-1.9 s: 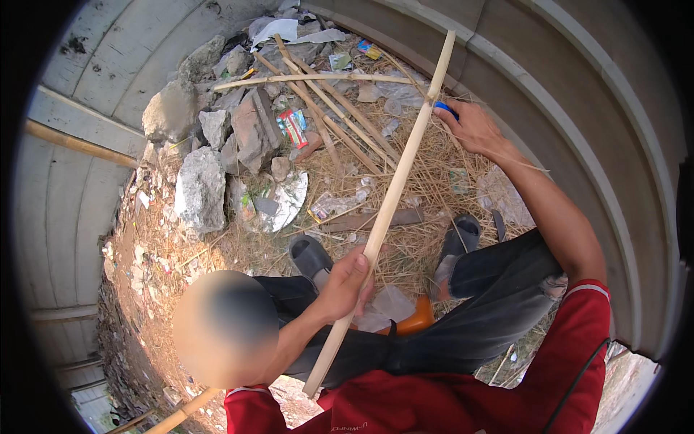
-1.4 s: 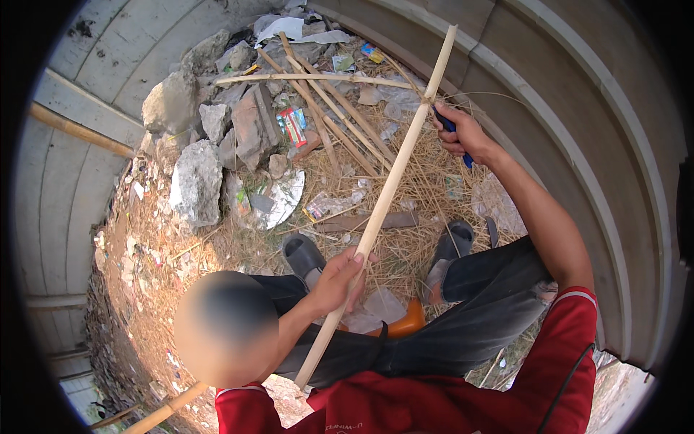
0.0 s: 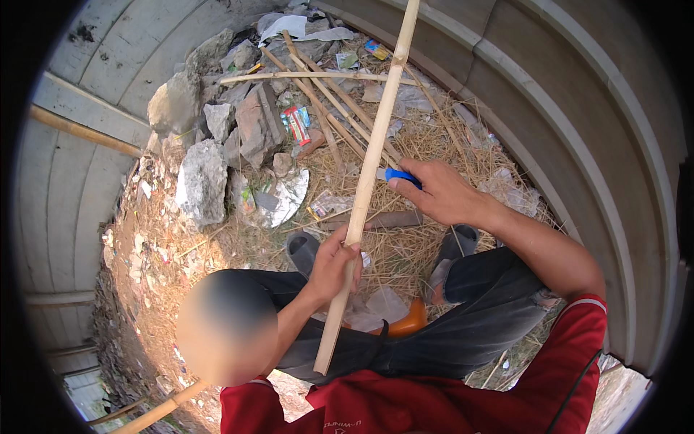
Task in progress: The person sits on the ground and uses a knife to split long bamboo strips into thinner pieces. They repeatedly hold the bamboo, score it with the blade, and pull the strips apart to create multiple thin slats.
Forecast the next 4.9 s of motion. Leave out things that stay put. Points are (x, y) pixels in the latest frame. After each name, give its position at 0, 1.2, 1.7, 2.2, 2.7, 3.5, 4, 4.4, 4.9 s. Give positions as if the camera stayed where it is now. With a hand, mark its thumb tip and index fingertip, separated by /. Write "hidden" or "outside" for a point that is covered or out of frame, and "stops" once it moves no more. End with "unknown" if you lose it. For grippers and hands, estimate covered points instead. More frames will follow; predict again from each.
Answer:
long pale bamboo strip: (367, 184) (387, 198) (375, 186) (378, 204) (398, 199) (370, 213) (351, 197) (360, 202) (362, 204)
blue utility knife: (408, 179) (515, 88) (400, 203) (445, 115) (516, 108) (402, 182) (385, 210) (397, 223) (399, 235)
left hand: (358, 243)/(370, 228) (361, 268)/(373, 249) (361, 251)/(367, 238) (365, 263)/(373, 251) (365, 274)/(378, 269) (370, 228)/(378, 216) (341, 200)/(365, 203) (351, 198)/(362, 178) (369, 225)/(371, 184)
right hand: (396, 185)/(406, 182) (503, 82)/(507, 94) (390, 208)/(403, 202) (440, 109)/(453, 116) (506, 78)/(496, 92) (378, 189)/(390, 194) (374, 226)/(383, 218) (375, 223)/(383, 236) (375, 232)/(395, 254)

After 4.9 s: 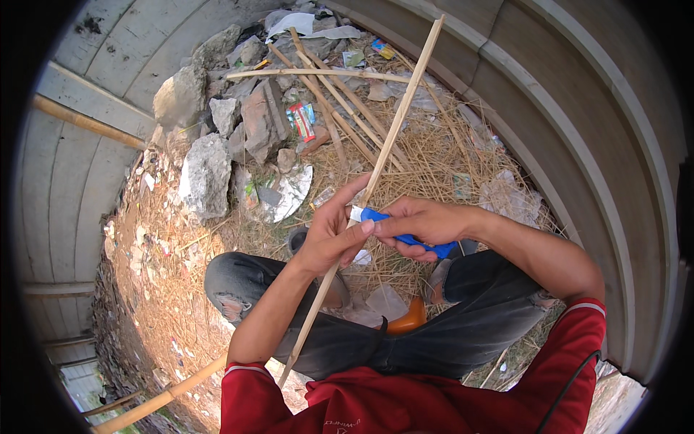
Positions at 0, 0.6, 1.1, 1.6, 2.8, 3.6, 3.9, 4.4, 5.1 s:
blue utility knife: (399, 231) (398, 233) (391, 233) (383, 244) (384, 230) (392, 240) (389, 240) (384, 234) (396, 223)
left hand: (369, 220)/(372, 180) (373, 225)/(369, 181) (369, 222)/(360, 186) (370, 224)/(363, 188) (372, 238)/(364, 189) (365, 227)/(358, 192) (367, 228)/(362, 196) (371, 231)/(371, 204) (360, 231)/(365, 197)
right hand: (375, 227)/(394, 249) (382, 235)/(393, 248) (376, 234)/(383, 244) (370, 241)/(367, 248) (375, 241)/(379, 233) (371, 236)/(360, 241) (370, 241)/(361, 240) (371, 250)/(365, 239) (386, 238)/(393, 227)

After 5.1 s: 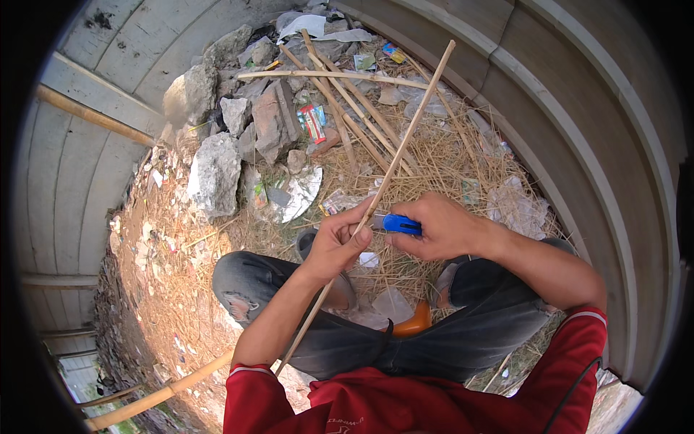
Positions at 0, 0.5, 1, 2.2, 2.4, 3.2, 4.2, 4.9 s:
long pale bamboo strip: (371, 209) (371, 209) (370, 208) (384, 223) (393, 225) (371, 218) (366, 236) (354, 224)
blue utility knife: (407, 226) (393, 223) (398, 241) (403, 226) (410, 222) (448, 159) (417, 159) (495, 107)
left hand: (372, 233)/(376, 199) (380, 230)/(374, 197) (376, 226)/(372, 199) (346, 211)/(393, 222) (350, 217)/(395, 237) (372, 222)/(378, 208) (379, 224)/(375, 206) (353, 229)/(362, 209)
right hand: (396, 240)/(404, 230) (386, 234)/(385, 237) (379, 236)/(373, 242) (397, 234)/(391, 216) (399, 237)/(402, 223) (434, 165)/(445, 179) (410, 171)/(428, 165) (485, 111)/(496, 114)

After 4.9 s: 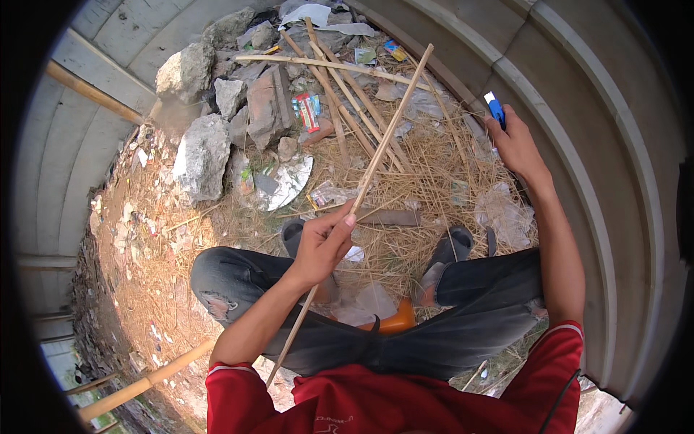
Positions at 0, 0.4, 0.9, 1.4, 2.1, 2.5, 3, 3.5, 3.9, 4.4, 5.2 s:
long pale bamboo strip: (351, 215) (363, 210) (380, 240) (354, 212) (358, 233) (349, 219) (361, 207) (367, 220) (372, 238) (350, 211) (353, 216)
blue utility knife: (498, 113) (400, 208) (514, 107) (432, 150) (460, 115) (517, 100) (388, 203) (456, 112) (533, 92) (386, 191) (508, 94)
left hand: (351, 220)/(360, 201) (369, 215)/(369, 192) (369, 261)/(367, 242) (363, 220)/(355, 194) (368, 235)/(363, 212) (351, 232)/(353, 210) (362, 206)/(374, 211) (373, 227)/(378, 209) (372, 242)/(373, 219) (364, 200)/(356, 180) (357, 226)/(361, 207)
right hand: (488, 115)/(498, 119) (390, 214)/(405, 208) (508, 98)/(512, 121) (423, 157)/(430, 147) (452, 115)/(460, 117) (511, 94)/(516, 104) (381, 211)/(402, 210) (447, 111)/(460, 127) (528, 87)/(529, 112) (379, 196)/(400, 200) (504, 91)/(508, 115)

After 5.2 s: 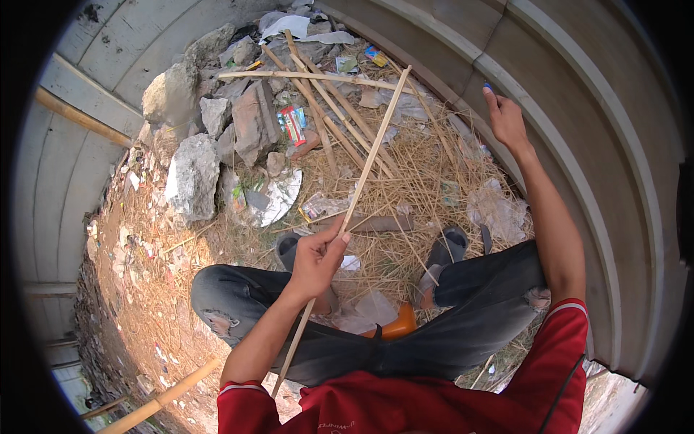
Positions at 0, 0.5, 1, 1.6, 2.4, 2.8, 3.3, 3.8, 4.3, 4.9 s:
long pale bamboo strip: (343, 228) (343, 225) (366, 250) (341, 228) (339, 225) (344, 223) (368, 251) (357, 226) (347, 225) (362, 231)
blue utility knife: (490, 91) (373, 206) (496, 96) (378, 204) (478, 90) (379, 203) (490, 92) (455, 104) (404, 175) (501, 87)
left hand: (347, 238)/(350, 218) (348, 222)/(356, 205) (363, 260)/(367, 239) (355, 226)/(347, 204) (342, 235)/(347, 212) (348, 224)/(357, 209) (361, 265)/(367, 244) (364, 242)/(359, 215) (361, 235)/(348, 204) (363, 257)/(358, 229)
right hand: (485, 89)/(492, 112) (367, 214)/(388, 209) (493, 91)/(497, 116) (369, 213)/(392, 216) (475, 90)/(485, 116) (369, 216)/(390, 213) (486, 89)/(492, 112) (432, 108)/(435, 120) (390, 184)/(405, 185) (491, 80)/(499, 105)

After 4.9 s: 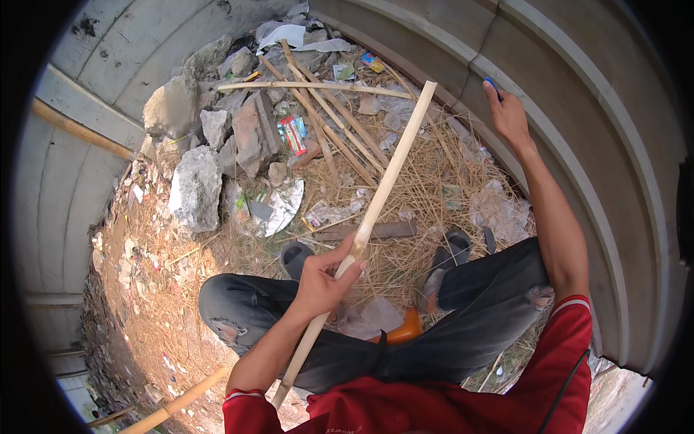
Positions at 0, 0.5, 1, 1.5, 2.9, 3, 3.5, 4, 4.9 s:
long pale bamboo strip: (360, 241) (344, 237) (355, 238) (364, 241) (350, 245) (350, 243) (345, 241) (346, 249) (360, 240)
blue utility knife: (492, 88) (387, 197) (484, 92) (427, 152) (443, 109) (431, 133) (385, 186) (474, 103) (422, 147)
left hand: (362, 266)/(357, 239) (354, 248)/(344, 220) (357, 264)/(352, 234) (358, 260)/(366, 239) (354, 256)/(368, 242) (352, 253)/(368, 239) (347, 245)/(364, 238) (347, 253)/(365, 244) (359, 256)/(368, 236)
right hand: (482, 82)/(491, 106) (381, 205)/(403, 202) (475, 93)/(479, 116) (399, 156)/(400, 165) (439, 113)/(452, 133) (419, 137)/(433, 152) (378, 194)/(396, 189) (466, 98)/(478, 121) (396, 159)/(399, 168)

